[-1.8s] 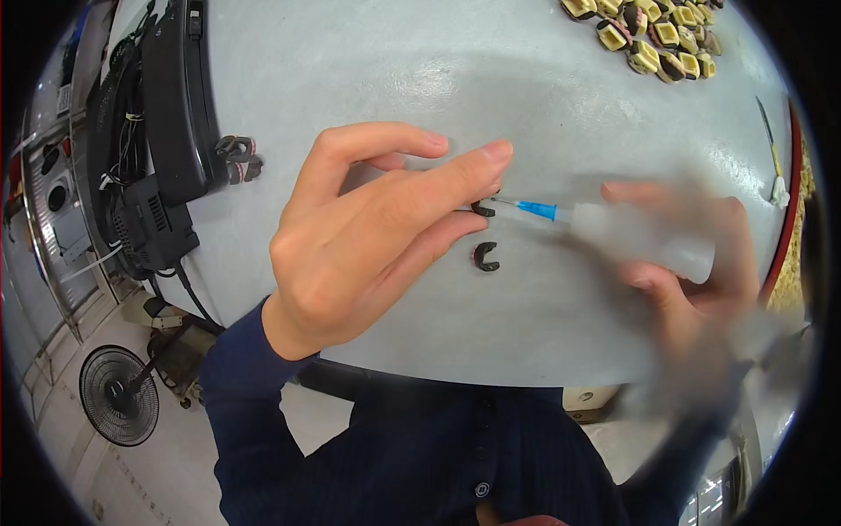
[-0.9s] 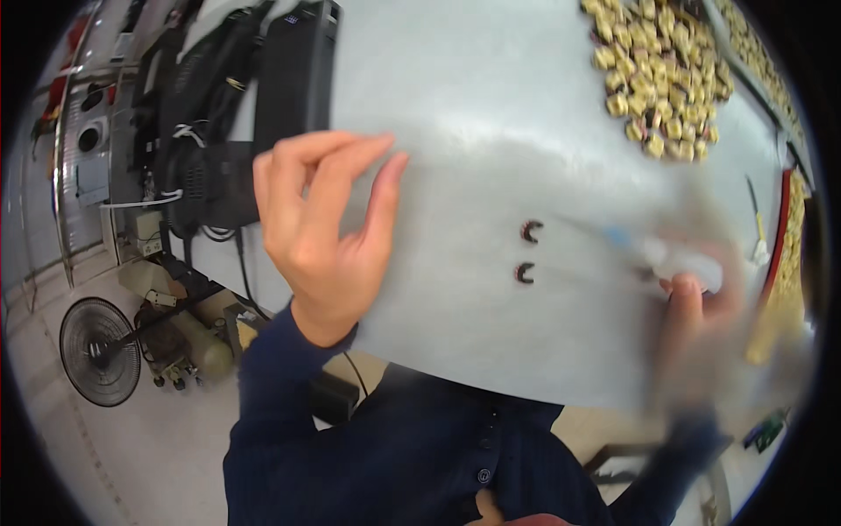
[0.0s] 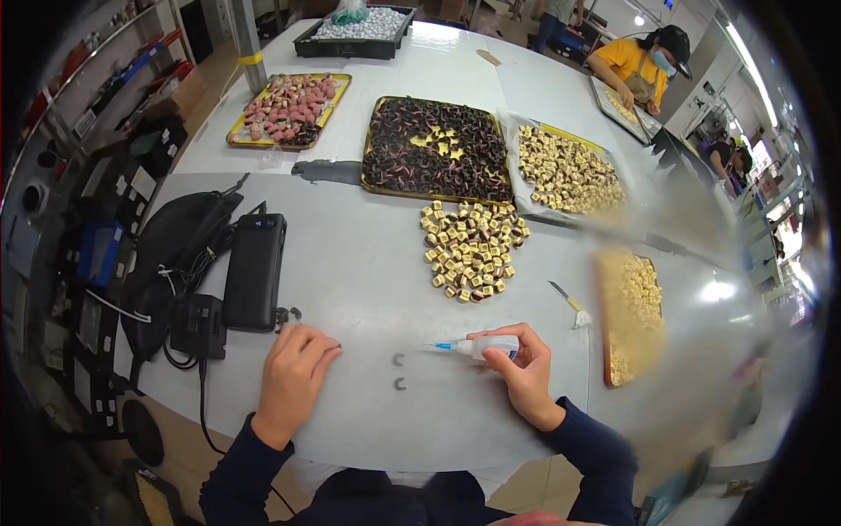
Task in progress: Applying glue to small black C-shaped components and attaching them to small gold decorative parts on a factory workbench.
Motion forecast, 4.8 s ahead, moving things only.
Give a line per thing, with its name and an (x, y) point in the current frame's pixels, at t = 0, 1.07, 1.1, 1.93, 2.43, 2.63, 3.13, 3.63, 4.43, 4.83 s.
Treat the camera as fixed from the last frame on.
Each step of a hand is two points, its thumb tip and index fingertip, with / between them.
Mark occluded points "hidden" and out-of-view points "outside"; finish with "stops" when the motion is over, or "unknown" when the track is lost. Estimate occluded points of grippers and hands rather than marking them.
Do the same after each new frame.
glue bottle with blue needle tip: (486, 346) (435, 352) (434, 353) (435, 354) (433, 352) (436, 351) (447, 342) (448, 340) stops
black C-shaped component: (338, 347) (362, 357) (363, 357) stops
black C-shaped component: hidden (293, 310) (293, 310) (293, 310) (293, 310) (293, 310) (293, 310) (309, 311) (363, 348) (352, 338)
left hand: (332, 352)/(328, 346) (354, 368)/(357, 343) stops
right hand: (485, 351)/(490, 336) (427, 364)/(433, 336) (427, 366)/(433, 337) (427, 369)/(433, 340) (425, 369)/(432, 339) (428, 367)/(435, 338) (445, 352)/(452, 327) (444, 349)/(451, 324) stops

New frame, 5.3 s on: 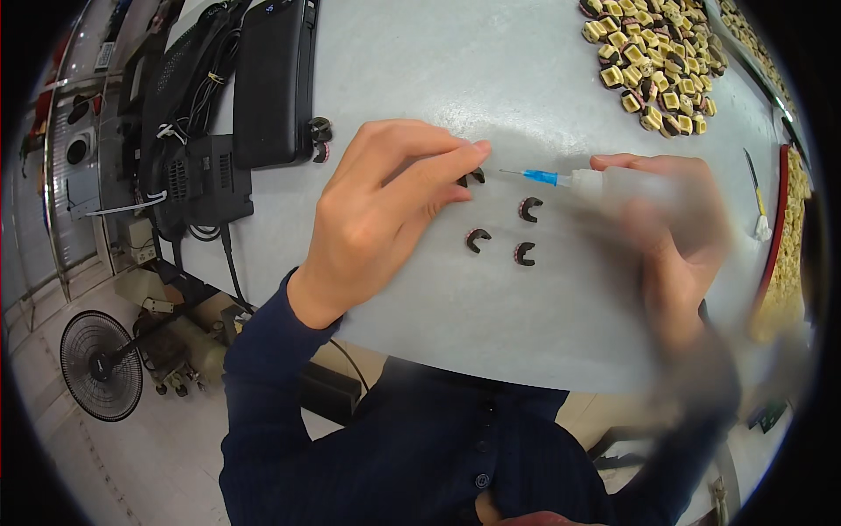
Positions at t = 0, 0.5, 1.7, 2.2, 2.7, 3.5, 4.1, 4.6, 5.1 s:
glue bottle with blue needle tip: (628, 191) (605, 208) (600, 212) (600, 209) (621, 193) (622, 191) (630, 190) (637, 192) (633, 184)
black C-shaped component: (472, 176) (476, 191) hidden hidden (476, 198) stops
black C-shaped component: hidden hidden hidden hidden hidden hidden (417, 212) (435, 348) (435, 348)
left hand: (446, 187)/(481, 148) (465, 207)/(489, 147) unknown
right hand: (617, 210)/(636, 163) (599, 225)/(608, 182) (591, 233)/(602, 187) (594, 230)/(602, 186) (633, 208)/(628, 170) (633, 202)/(630, 165) (632, 203)/(631, 161) (639, 210)/(641, 163) (639, 197)/(633, 152)

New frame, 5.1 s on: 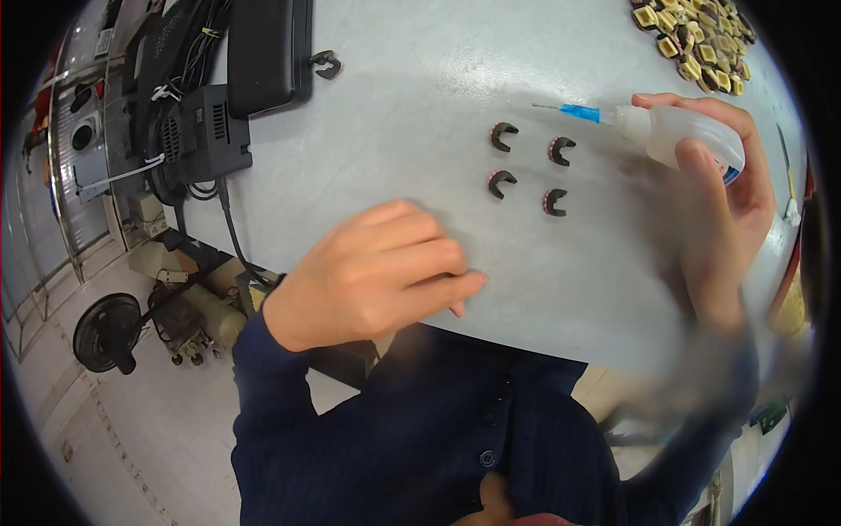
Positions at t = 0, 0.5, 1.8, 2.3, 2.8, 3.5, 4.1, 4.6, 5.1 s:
glue bottle with blue needle tip: (675, 135) (654, 224) (612, 284) (609, 285) (639, 271) (652, 250) (651, 247) (654, 251) (640, 265)
black C-shaped component: (451, 311) (451, 311) (492, 262) (495, 266) (492, 262) stops
black C-shaped component: hidden hidden hidden hidden hidden (332, 59) (362, 79) (409, 151) (455, 230)
left hand: (454, 302)/(478, 278) (473, 305)/(470, 241) (485, 283)/(455, 219) (484, 282)/(474, 244) (485, 282)/(456, 227) (338, 87)/(336, 71) (355, 94)/(349, 87) (375, 124)/(394, 102) (463, 257)/(463, 201)
right hand: (683, 151)/(674, 102) (651, 248)/(660, 175) (586, 325)/(622, 265) (584, 349)/(628, 270) (605, 336)/(648, 246) (637, 271)/(669, 216) (637, 279)/(662, 217) (645, 286)/(658, 211) (621, 315)/(648, 241)

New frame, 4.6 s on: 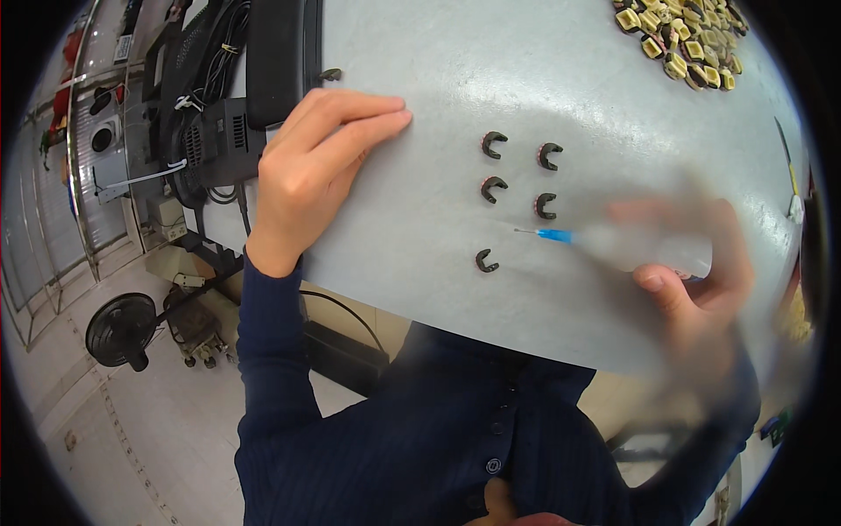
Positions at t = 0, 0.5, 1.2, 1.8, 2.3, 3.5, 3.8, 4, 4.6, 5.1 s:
glue bottle with blue needle tip: (644, 249) (629, 262) (573, 279) (585, 275) (574, 272) (633, 246) (632, 247) (635, 245) (597, 269) (582, 260)
black C-shaped component: (410, 160) (453, 232) (458, 244) (453, 238) (453, 239) (457, 248) stops
black C-shaped component: (331, 75) (331, 75) (331, 75) (331, 75) (331, 75) (331, 75) (331, 75) (331, 75) (455, 211) (459, 205)
left hand: (381, 135)/(397, 115) (463, 259)/(460, 205) (468, 268)/(468, 200) (470, 268)/(465, 191) (466, 270)/(462, 190) (347, 102)/(359, 86) (410, 135)/(442, 98) (394, 152)/(407, 100) (455, 218)/(469, 174) (453, 222)/(454, 146)
right hand: (635, 282)/(649, 210) (611, 311)/(638, 239) (551, 322)/(586, 264) (572, 310)/(599, 255) (554, 320)/(588, 254) (609, 271)/(646, 214) (616, 264)/(647, 211) (627, 283)/(655, 170) (580, 311)/(607, 245) (563, 304)/(587, 242)

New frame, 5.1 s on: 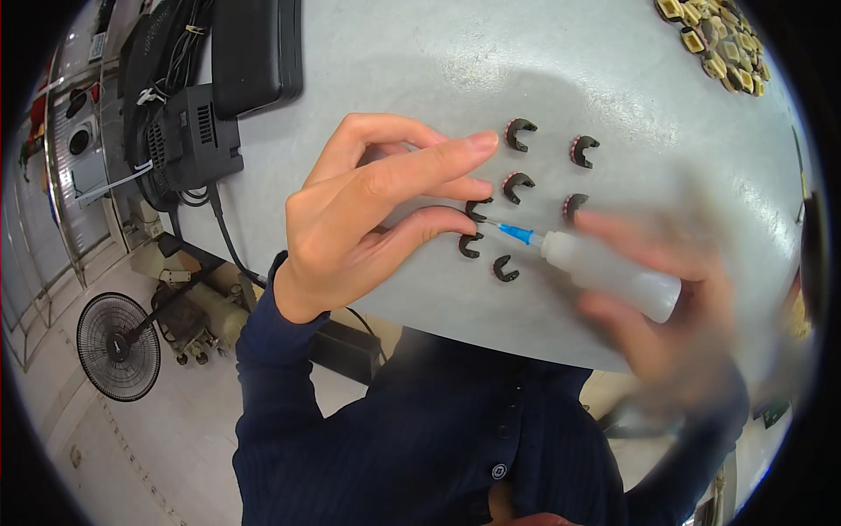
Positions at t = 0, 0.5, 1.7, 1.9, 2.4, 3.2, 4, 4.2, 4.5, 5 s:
glue bottle with blue needle tip: (612, 271) (614, 270) (760, 268) (769, 253) (766, 247) stops
black C-shaped component: (505, 268) (505, 268) (505, 268) (505, 268) (505, 268) (493, 263) (541, 293) (563, 312) (594, 340) (589, 383)
black C-shaped component: (477, 208) (476, 209) (526, 266) stops
left hand: (461, 220)/(472, 135) (462, 218)/(469, 128) (434, 225)/(431, 160) (437, 206)/(429, 142) (474, 268)/(468, 250) (456, 258)/(465, 251) (501, 285)/(509, 280) (535, 301)/(544, 293) (576, 326)/(580, 313) (579, 367)/(584, 365)
right hand: (587, 314)/(621, 253) (592, 307)/(627, 249) (689, 271)/(749, 243) (725, 244)/(775, 219) (751, 231)/(780, 209) (783, 306)/(804, 306) unknown

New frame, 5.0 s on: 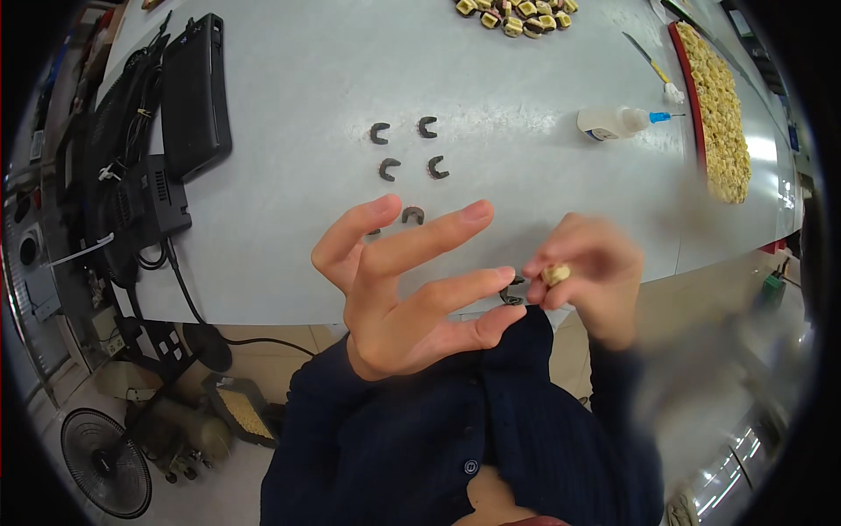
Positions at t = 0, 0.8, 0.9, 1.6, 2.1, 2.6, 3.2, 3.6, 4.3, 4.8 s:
black C-shaped component: (510, 291) (521, 292) (524, 285) (528, 290) (520, 281) (541, 263) hidden hidden hidden hidden
black C-shaped component: (374, 233) (374, 233) (374, 233) (374, 233) hidden hidden (369, 229) (369, 232) (464, 235) (473, 238)
small gold decorative part: (556, 274) (536, 289) (530, 287) (495, 272) (532, 276) (551, 265) hidden hidden hidden hidden
left hand: (504, 294)/(496, 277) (519, 303)/(510, 282) (501, 292)/(495, 275) (485, 285)/(466, 261) (512, 286)/(506, 261) (503, 296)/(499, 262) (369, 246)/(369, 210) (368, 241)/(367, 209) (457, 244)/(451, 225) (472, 249)/(470, 227)
right hand: (540, 301)/(547, 259) (543, 291)/(541, 252) (531, 288)/(528, 252) (517, 283)/(509, 243) (534, 272)/(526, 234) (550, 280)/(524, 231) (652, 131)/(646, 101) (718, 120)/(720, 104) (717, 122)/(718, 112) (723, 128)/(727, 112)

